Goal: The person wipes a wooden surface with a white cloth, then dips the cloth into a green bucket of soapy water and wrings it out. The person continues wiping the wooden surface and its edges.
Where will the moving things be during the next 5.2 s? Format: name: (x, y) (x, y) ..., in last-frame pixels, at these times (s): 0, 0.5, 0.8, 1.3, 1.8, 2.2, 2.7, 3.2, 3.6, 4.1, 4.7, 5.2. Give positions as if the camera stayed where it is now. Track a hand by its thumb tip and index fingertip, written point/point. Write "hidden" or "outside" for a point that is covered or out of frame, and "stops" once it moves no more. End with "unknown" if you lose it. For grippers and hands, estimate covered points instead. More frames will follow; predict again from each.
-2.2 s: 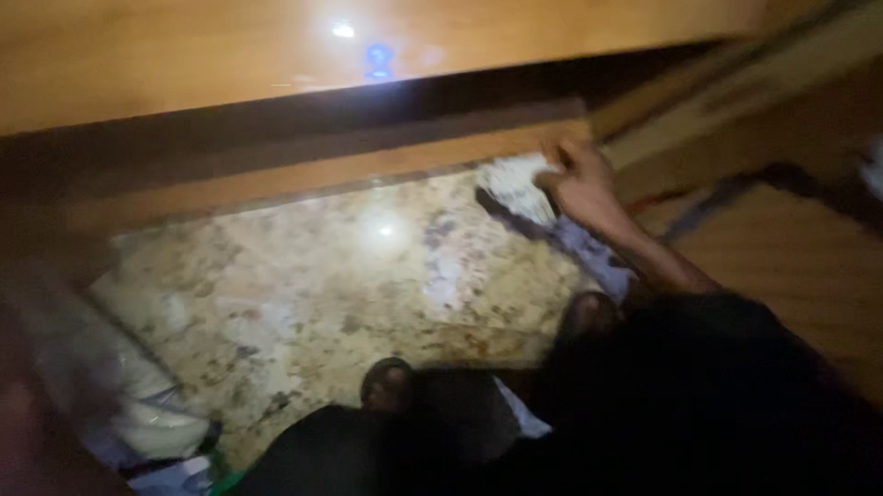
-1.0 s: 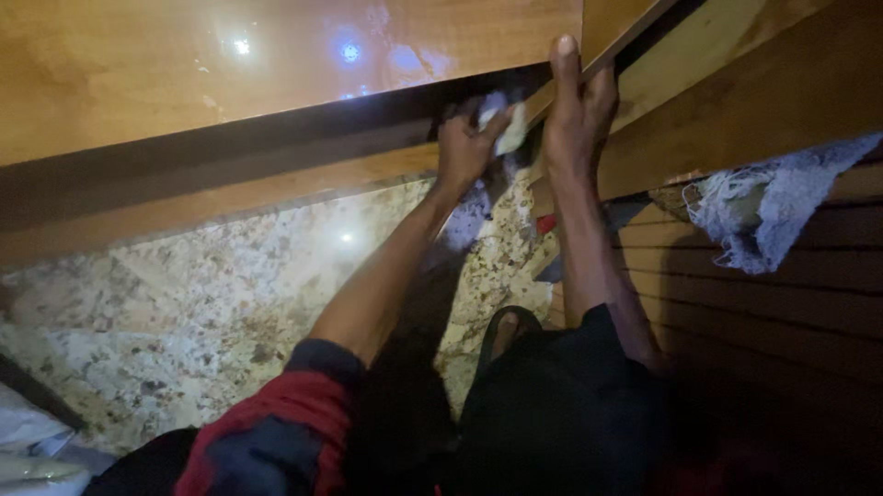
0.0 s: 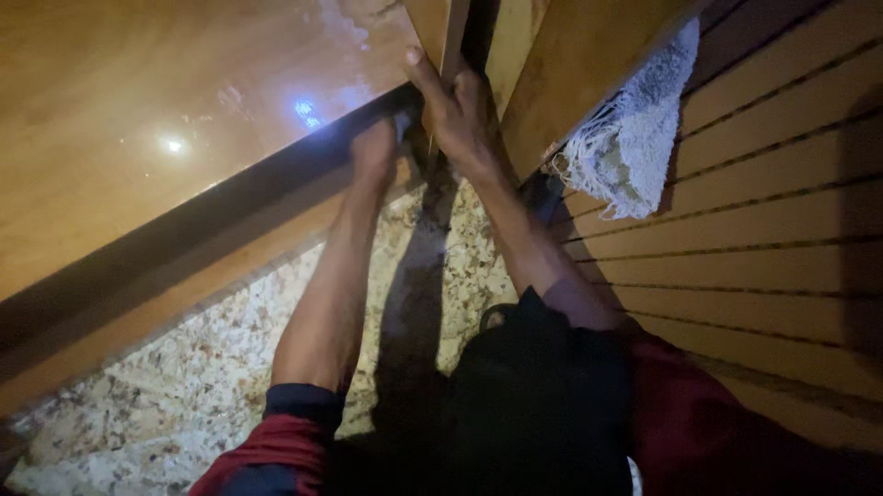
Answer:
white cleaning cloth: (402, 125) (394, 146) (401, 151) (415, 160) (420, 160) (420, 125) (427, 142) (418, 156) (415, 156) (411, 156) (432, 76) (447, 110)
left hand: (393, 113)/(395, 114) (393, 134)/(389, 132) (368, 75)/(360, 70) (430, 158)/(420, 142) (428, 154)/(420, 144) (432, 142)/(411, 119) (423, 132)/(413, 130) (420, 143)/(413, 142) (379, 100)/(375, 101) (423, 164)/(412, 153) (426, 70)/(398, 29) (453, 157)/(456, 127)
right hand: (413, 55)/(410, 62) (421, 51)/(421, 42) (423, 42)/(425, 34) (424, 53)/(422, 48) (416, 49)/(420, 57) (422, 65)/(413, 53) (431, 61)/(422, 44) (445, 55)/(442, 80) (443, 50)/(447, 84) (423, 61)/(424, 77) (487, 82)/(468, 43) (491, 58)/(469, 27)

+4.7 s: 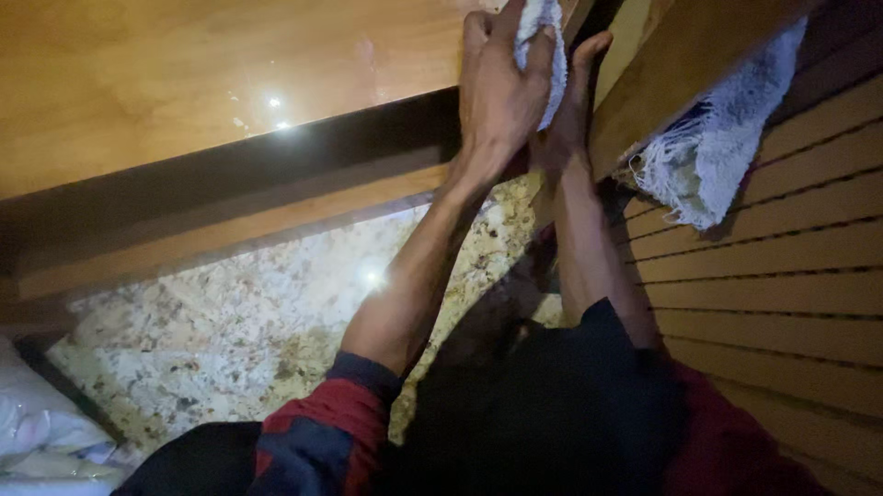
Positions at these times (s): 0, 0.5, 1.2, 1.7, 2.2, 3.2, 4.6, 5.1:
white cleaning cloth: (544, 48) (543, 88) (511, 125) (496, 142) (470, 199) (471, 179) (151, 287) (109, 305)
left hand: (541, 40)/outside (533, 137)/(549, 105) (472, 89)/(469, 75) (494, 164)/(492, 142) (458, 199)/(472, 186) (477, 182)/(472, 183) (155, 281)/(144, 307) (111, 300)/(91, 316)
right hand: (589, 69)/(574, 34) (594, 51)/(577, 20) (606, 45)/(614, 13) (583, 58)/(604, 32) (485, 170)/(493, 165) (488, 185)/(495, 173) (293, 249)/(274, 233) (313, 234)/(288, 233)

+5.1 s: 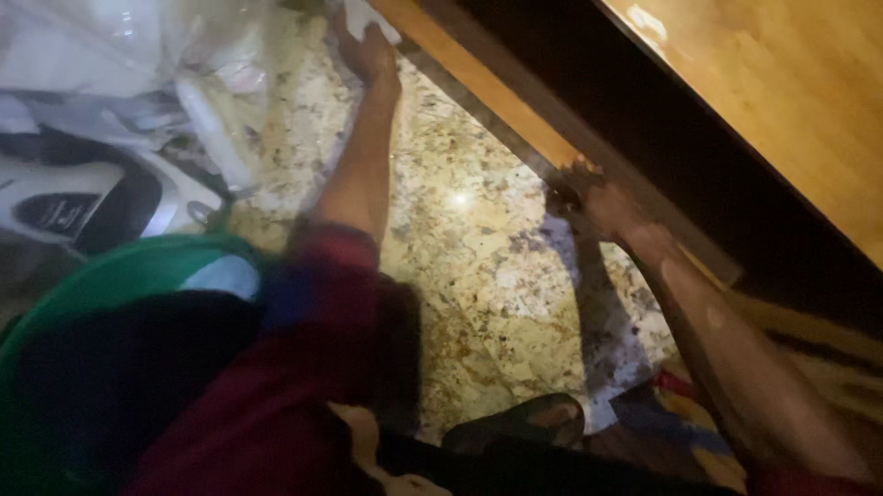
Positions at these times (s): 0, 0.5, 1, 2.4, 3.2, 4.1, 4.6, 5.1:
white cleaning cloth: (366, 19) (621, 231) (708, 223) (468, 52) (747, 220) (656, 166) outside (523, 89)
left hand: (375, 21)/(342, 6) (633, 249)/(613, 224) (710, 208)/(683, 190) (545, 84)/(535, 63) (636, 150)/(626, 134) (643, 164)/(634, 148) (446, 10)/(439, 3) (561, 84)/(560, 78)
right hand: (577, 207)/(561, 178) (640, 212)/(627, 178) (743, 226)/(717, 228) (729, 230)/(732, 240) (744, 239)/(752, 241) (673, 206)/(679, 204) (667, 207)/(672, 206) (678, 208)/(685, 208)

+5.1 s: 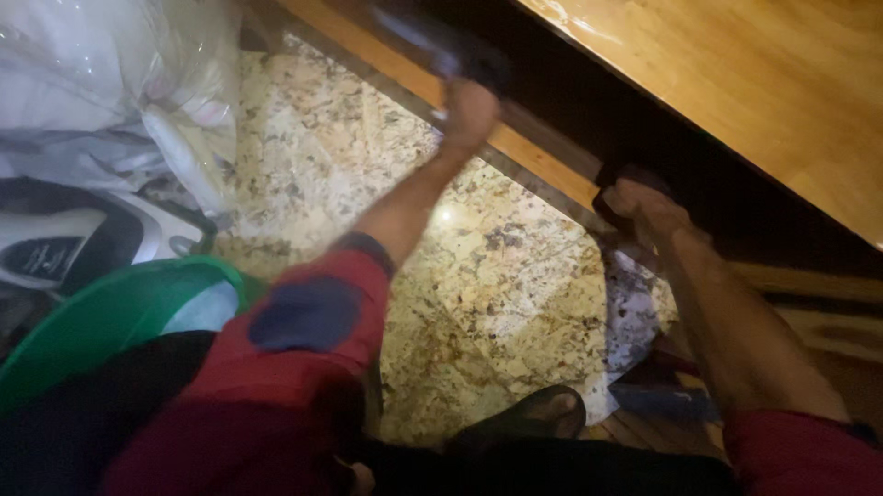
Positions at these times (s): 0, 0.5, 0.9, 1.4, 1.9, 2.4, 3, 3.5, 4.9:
white cleaning cloth: (447, 99) (516, 140) (294, 24) (550, 136) (579, 161) (636, 159) (613, 173) (610, 194) (642, 199)
left hand: (480, 91)/(479, 85) (498, 119)/(497, 118) (310, 38)/(306, 35) (567, 140)/(557, 143) (552, 108)/(562, 109) (601, 101)/(619, 96) (619, 172)/(611, 145) (611, 180)/(588, 164) (575, 144)/(563, 122)
right hand: (612, 190)/(619, 189) (631, 207)/(637, 206) (631, 203)/(636, 202) (639, 206)/(642, 205) (638, 195)/(635, 195) (664, 208)/(665, 204) (667, 205)/(675, 206) (631, 198)/(644, 205) (651, 217)/(653, 219)

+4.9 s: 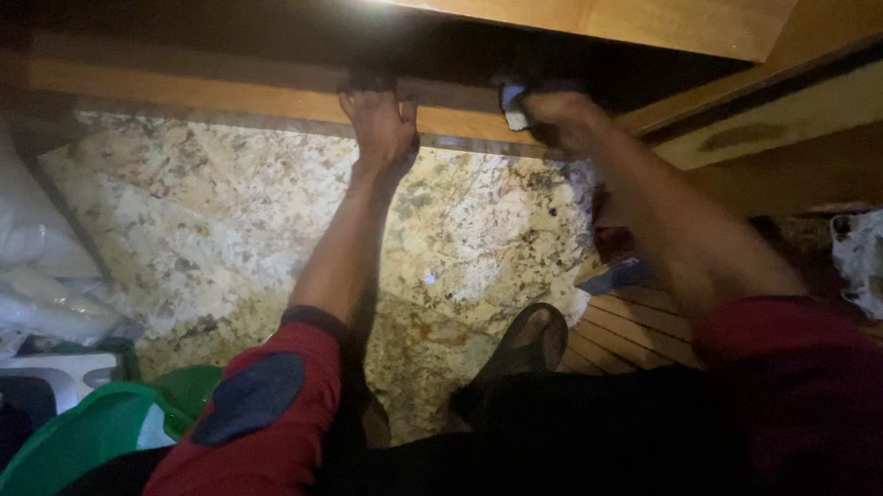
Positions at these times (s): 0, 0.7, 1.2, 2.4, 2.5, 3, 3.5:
white cleaning cloth: (515, 107) hidden hidden (182, 77) (222, 79) (470, 108) (421, 117)
left hand: (412, 90)/(391, 73) (407, 82)/(404, 73) (197, 58)/(185, 54) (251, 83)/(226, 73) (294, 87)/(282, 81) (463, 123)/(463, 110) (414, 120)/(402, 95)
right hand: (529, 122)/(535, 122) (521, 114)/(525, 111) (516, 117)/(525, 115) (511, 125)/(530, 122) (511, 125)/(531, 123) (494, 124)/(507, 102) (414, 104)/(416, 97)

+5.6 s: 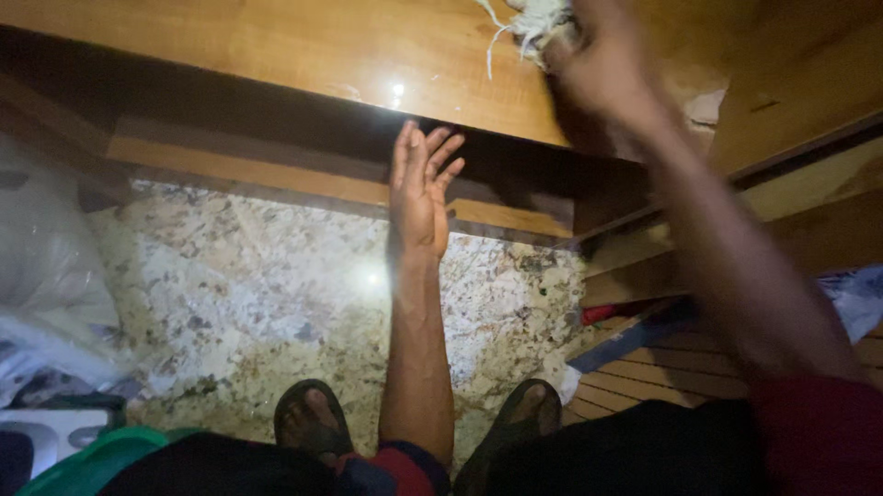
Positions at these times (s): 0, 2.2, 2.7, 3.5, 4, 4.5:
white cleaning cloth: (538, 22) (259, 28) (315, 55) (394, 93) (589, 52) (652, 40)
left hand: (414, 137)/(413, 118) (290, 157)/(299, 120) (254, 159)/(263, 119) (277, 163)/(313, 122) (387, 140)/(399, 122) (491, 135)/(494, 128)
right hand: (553, 32)/outside (335, 62)/(269, 77) unknown

